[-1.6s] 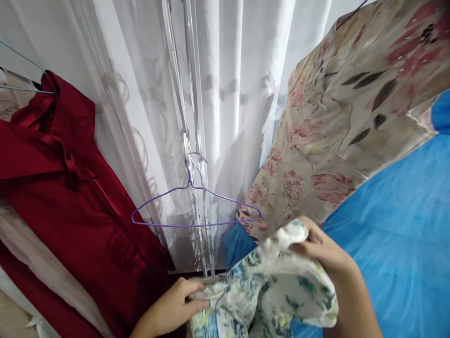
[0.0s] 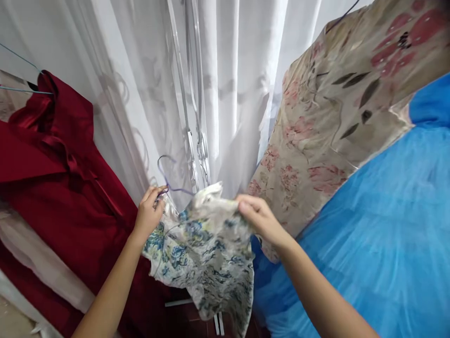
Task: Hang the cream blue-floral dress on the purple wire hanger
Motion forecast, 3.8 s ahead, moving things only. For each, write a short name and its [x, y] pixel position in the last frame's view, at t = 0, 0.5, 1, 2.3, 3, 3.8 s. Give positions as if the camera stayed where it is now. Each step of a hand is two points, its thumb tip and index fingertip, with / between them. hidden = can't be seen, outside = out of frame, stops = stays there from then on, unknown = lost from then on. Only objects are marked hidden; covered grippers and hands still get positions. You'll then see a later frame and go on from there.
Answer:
cream blue-floral dress: [207, 253] [178, 280] [212, 252] [191, 267] [206, 247] [208, 252]
purple wire hanger: [172, 193] [188, 234] [208, 189] stops
left hand: [164, 200]/[167, 190] [224, 226]/[227, 219] [147, 256]/[172, 243] [177, 300]/[177, 291] [214, 275]/[216, 277] [225, 294]/[228, 312]
right hand: [241, 205]/[236, 217] [240, 240]/[243, 256] [272, 204]/[265, 208] [204, 275]/[206, 282] [215, 274]/[218, 281] [220, 193]/[220, 199]

